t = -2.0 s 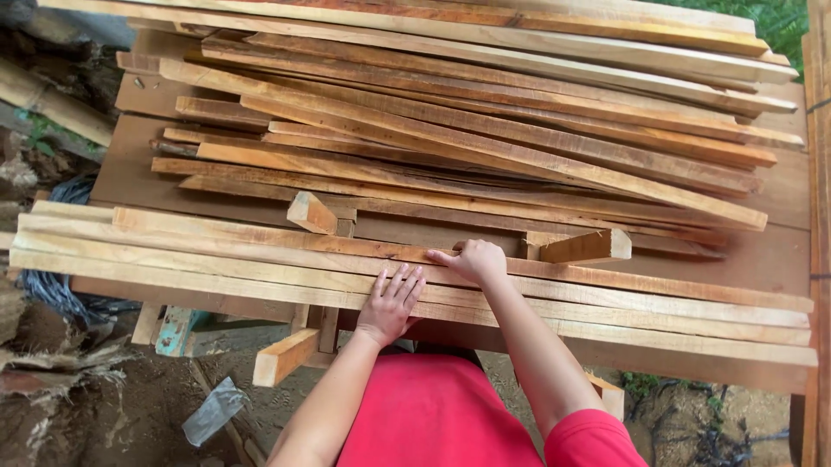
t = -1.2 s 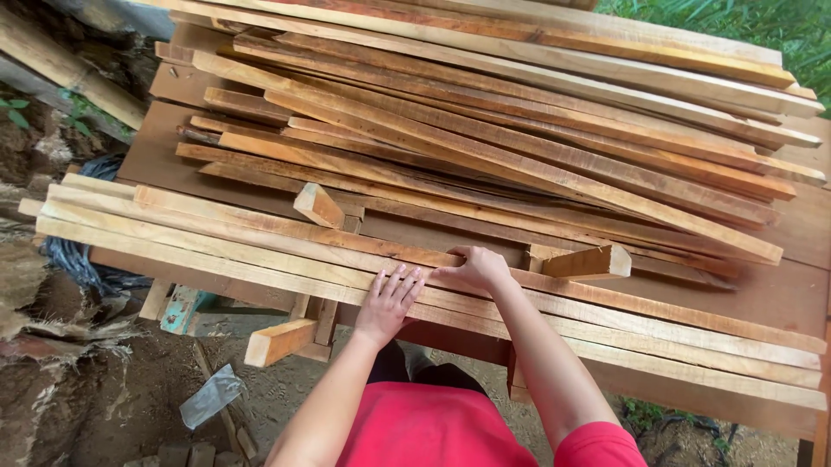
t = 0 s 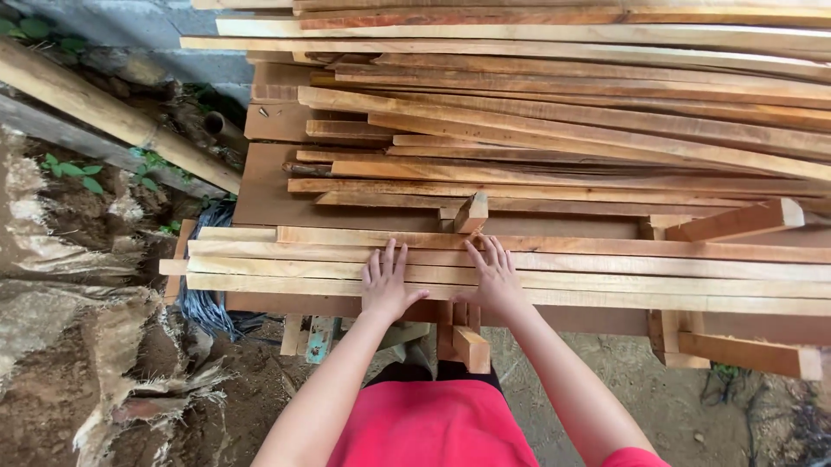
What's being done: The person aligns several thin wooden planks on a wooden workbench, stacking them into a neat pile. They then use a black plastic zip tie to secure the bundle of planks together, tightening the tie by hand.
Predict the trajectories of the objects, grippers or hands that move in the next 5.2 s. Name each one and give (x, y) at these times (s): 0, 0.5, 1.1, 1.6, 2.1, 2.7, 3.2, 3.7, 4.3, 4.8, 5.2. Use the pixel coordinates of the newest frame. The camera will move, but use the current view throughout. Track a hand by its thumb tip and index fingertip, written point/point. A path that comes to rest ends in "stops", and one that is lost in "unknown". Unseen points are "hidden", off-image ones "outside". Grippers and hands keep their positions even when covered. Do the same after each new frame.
black plastic tie strip: hidden hidden hidden hidden hidden (200, 286) (150, 262) (287, 242) (420, 232) (428, 242) (457, 276)
bundle of thin wooden planks: (535, 274) (531, 274) (525, 271) (513, 268) stops
left hand: (428, 292)/(404, 247) (430, 292)/(406, 247) (421, 293)/(402, 249) (297, 286)/(281, 252) (261, 286)/(263, 273) (208, 288)/(204, 290) (154, 281)/(154, 279) (318, 315)/(319, 308) (393, 307)/(401, 313) (381, 294)/(388, 281) (381, 288)/(391, 279)
right hand: (455, 302)/(466, 241) (456, 303)/(470, 243) (439, 292)/(462, 240) (297, 282)/(305, 240) (282, 280)/(309, 234) (283, 284)/(309, 236) (280, 283)/(306, 235) (265, 224)/(273, 232) (394, 211)/(394, 211) (377, 215)/(402, 229) (365, 213)/(397, 221)

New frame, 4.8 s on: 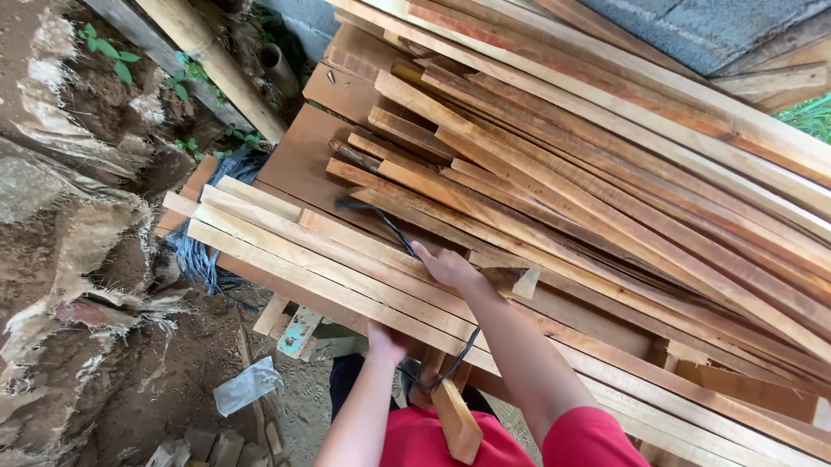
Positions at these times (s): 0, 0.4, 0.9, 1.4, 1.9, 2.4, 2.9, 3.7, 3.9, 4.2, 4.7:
black plastic tie strip: (454, 292) (466, 335) (466, 335) (442, 380) (439, 348) (401, 315) (396, 370) (439, 333) (431, 289) (411, 274) (424, 293)
left hand: (381, 317)/(392, 306) (383, 311)/(394, 304) (381, 332)/(396, 327) (404, 356)/(416, 351) (402, 360)/(417, 361) (407, 358)/(417, 351) (444, 337)/(450, 333) (440, 373)/(437, 385) (445, 323)/(446, 338) (446, 279)/(442, 286) (425, 274)/(408, 255)
right hand: (417, 245)/(431, 264) (405, 238)/(429, 254) (421, 245)/(434, 258) (459, 358)/(452, 317) (466, 342)/(461, 332) (422, 315)/(414, 306) (407, 338)/(390, 343) (441, 281)/(432, 270) (433, 292)/(433, 301) (434, 317)/(438, 315) (433, 304)/(438, 312)

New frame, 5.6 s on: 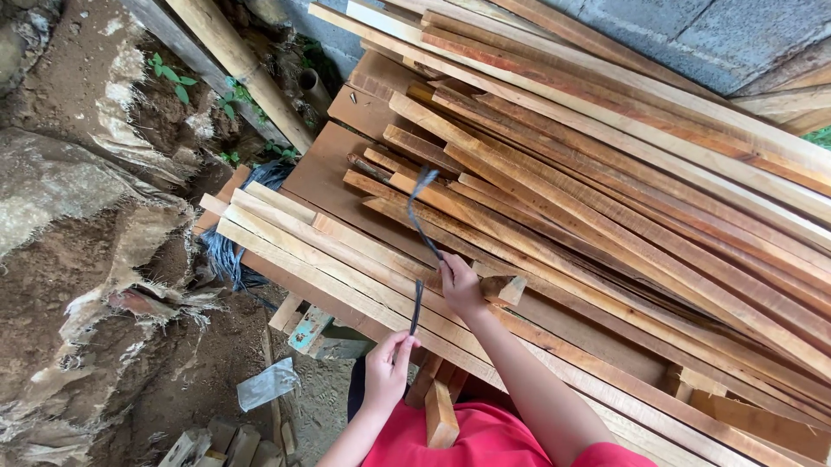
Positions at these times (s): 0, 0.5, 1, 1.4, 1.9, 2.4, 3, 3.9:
black plastic tie strip: (419, 285) (427, 269) (427, 270) (427, 264) (422, 276) (416, 287) (418, 289) (430, 268)
left hand: (414, 342)/(419, 335) (429, 283)/(436, 281) (414, 273)/(407, 270) (431, 262)/(434, 264) (428, 284)/(426, 279) (426, 286)/(424, 281) (423, 282)/(420, 278) (432, 275)/(437, 293)
right hand: (442, 265)/(437, 252) (429, 275)/(427, 275) (439, 267)/(430, 271) (435, 266)/(427, 269) (432, 265)/(436, 266) (434, 285)/(428, 284) (426, 290)/(422, 278) (437, 258)/(430, 265)

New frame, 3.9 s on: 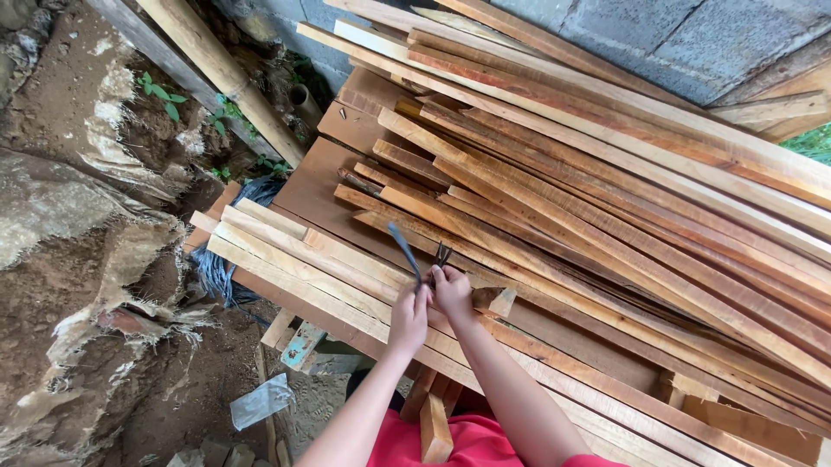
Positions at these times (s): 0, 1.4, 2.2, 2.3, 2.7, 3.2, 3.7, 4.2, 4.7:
black plastic tie strip: (425, 280) (437, 301) (414, 305) (414, 309) (422, 288) (419, 272) (441, 284) (415, 300) (432, 270)
left hand: (426, 287)/(432, 306) (436, 312)/(440, 326) (424, 301)/(425, 278) (425, 300)/(428, 284) (425, 287)/(430, 284) (430, 274)/(433, 278) (439, 287)/(439, 299) (434, 297)/(421, 274) (436, 275)/(437, 275)

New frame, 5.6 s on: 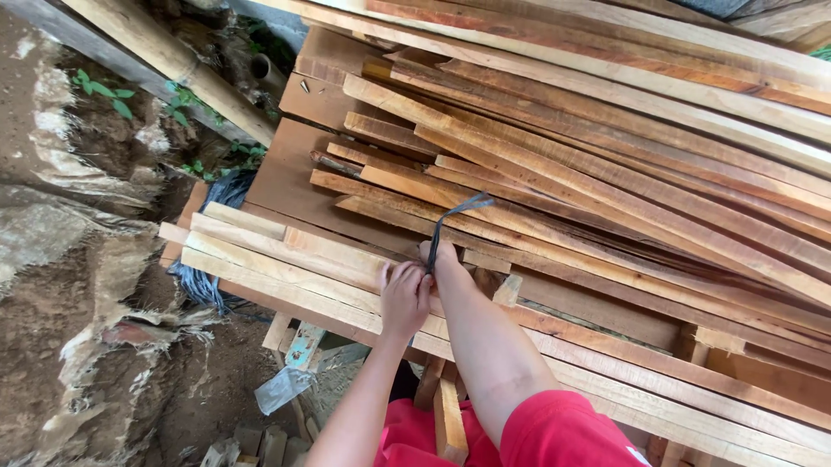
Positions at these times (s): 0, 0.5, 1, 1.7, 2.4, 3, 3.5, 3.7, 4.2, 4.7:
black plastic tie strip: (431, 262) (439, 284) (422, 267) (427, 281) (433, 282) (428, 281) (429, 280) (428, 278) (429, 278) (424, 284)
left hand: (432, 274)/(429, 287) (430, 274)/(430, 283) (430, 271)/(427, 279) (437, 243)/(432, 246) (430, 281)/(432, 277) (428, 274)/(426, 278) (429, 265)/(426, 276) (426, 268)/(424, 281) (435, 271)/(425, 288) (440, 274)/(423, 288)
right hand: (426, 252)/(426, 256) (428, 242)/(432, 260) (433, 262)/(430, 262) (423, 273)/(422, 270) (435, 258)/(432, 271) (433, 259)/(427, 268) (436, 258)/(428, 263) (436, 257)/(428, 261) (432, 267)/(438, 264) (437, 272)/(430, 268)

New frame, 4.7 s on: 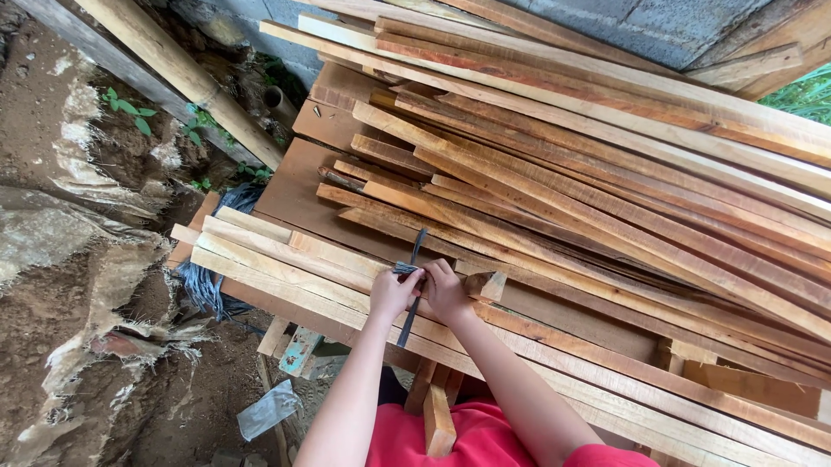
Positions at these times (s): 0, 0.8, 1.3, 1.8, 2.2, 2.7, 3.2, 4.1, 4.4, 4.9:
black plastic tie strip: (414, 283) (416, 281) (416, 291) (420, 286) (421, 281) (417, 270) (424, 268) (425, 266) (426, 265) (419, 287)
left hand: (429, 273)/(413, 288) (421, 269)/(416, 279) (419, 256)/(416, 256) (420, 250)/(417, 253) (420, 248)/(417, 244) (427, 278)/(424, 274) (428, 282)/(424, 274) (424, 272)/(420, 275) (427, 273)/(421, 278) (415, 290)/(412, 279)
right hand: (427, 273)/(420, 269) (422, 281)/(425, 281) (422, 303)/(433, 314) (427, 302)/(437, 311) (430, 274)/(428, 266) (419, 257)/(415, 262) (427, 246)/(419, 254) (433, 233)/(423, 240) (433, 233)/(424, 240) (426, 292)/(423, 275)

